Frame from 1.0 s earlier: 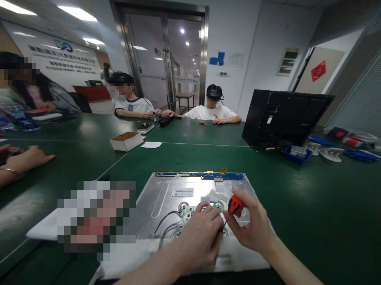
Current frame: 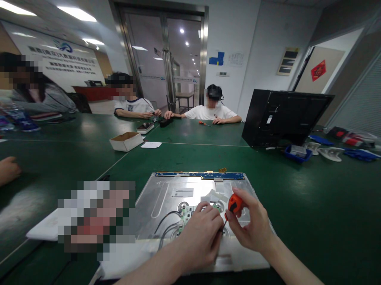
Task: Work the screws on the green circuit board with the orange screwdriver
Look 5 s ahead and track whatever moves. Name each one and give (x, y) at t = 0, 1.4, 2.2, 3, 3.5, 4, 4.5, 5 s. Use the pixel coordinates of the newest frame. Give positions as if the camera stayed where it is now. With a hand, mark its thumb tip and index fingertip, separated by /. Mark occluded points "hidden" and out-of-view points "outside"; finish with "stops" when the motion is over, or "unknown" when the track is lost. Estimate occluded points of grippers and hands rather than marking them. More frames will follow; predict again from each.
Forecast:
right hand: (232, 210)/(231, 192) (230, 211)/(230, 196) (234, 208)/(241, 195) (231, 208)/(239, 194) (237, 204)/(232, 189) (233, 204)/(236, 191) (232, 205)/(238, 191) (237, 203)/(232, 191)

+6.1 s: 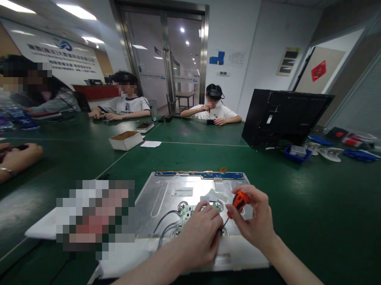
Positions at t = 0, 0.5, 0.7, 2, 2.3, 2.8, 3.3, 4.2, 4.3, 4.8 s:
right hand: (231, 206)/(238, 193) (232, 206)/(234, 188) (230, 206)/(237, 192) (235, 204)/(233, 190) (233, 205)/(241, 195) (237, 203)/(230, 189) (232, 206)/(240, 194) (231, 206)/(241, 195) (232, 205)/(241, 196) (238, 203)/(232, 190)

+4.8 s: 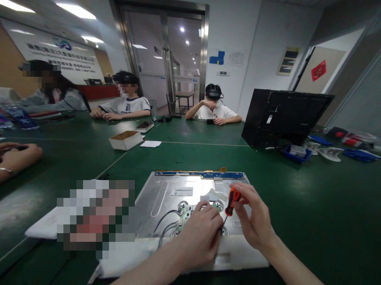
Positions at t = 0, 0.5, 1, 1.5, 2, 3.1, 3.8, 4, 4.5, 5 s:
orange and black screwdriver: (232, 202) (238, 205) (237, 205) (233, 203) (235, 205) (230, 203) (229, 203) (234, 205) (233, 204) (237, 208)
right hand: (238, 202)/(232, 189) (235, 205)/(242, 192) (235, 206)/(239, 192) (236, 204)/(233, 191) (231, 207)/(234, 194) (237, 209)/(234, 192) (237, 207)/(232, 191) (233, 210)/(237, 192) (236, 207)/(233, 193) (231, 212)/(238, 196)

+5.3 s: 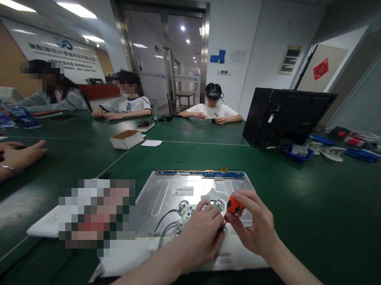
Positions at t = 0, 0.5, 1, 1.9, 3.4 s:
orange and black screwdriver: (233, 208) (234, 205) (235, 208) (237, 206) (239, 204)
right hand: (234, 211)/(232, 196) (238, 212)/(235, 191) (233, 213)/(235, 195) (237, 212)/(235, 194) (239, 210)/(242, 190)

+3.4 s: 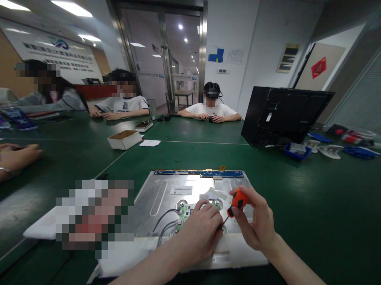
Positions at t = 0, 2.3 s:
orange and black screwdriver: (236, 203) (254, 217)
metal display panel with green circuit board: (193, 215) (204, 212)
right hand: (236, 209)/(239, 189) (255, 224)/(244, 207)

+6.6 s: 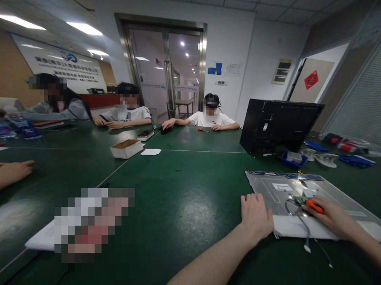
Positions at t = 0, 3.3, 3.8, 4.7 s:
orange and black screwdriver: hidden hidden (241, 204) (240, 225)
metal display panel with green circuit board: (304, 202) (214, 235) (206, 232) (206, 232)
left hand: (272, 211)/(262, 201) (194, 216)/(200, 208) (182, 205)/(188, 208) (177, 225)/(179, 229)

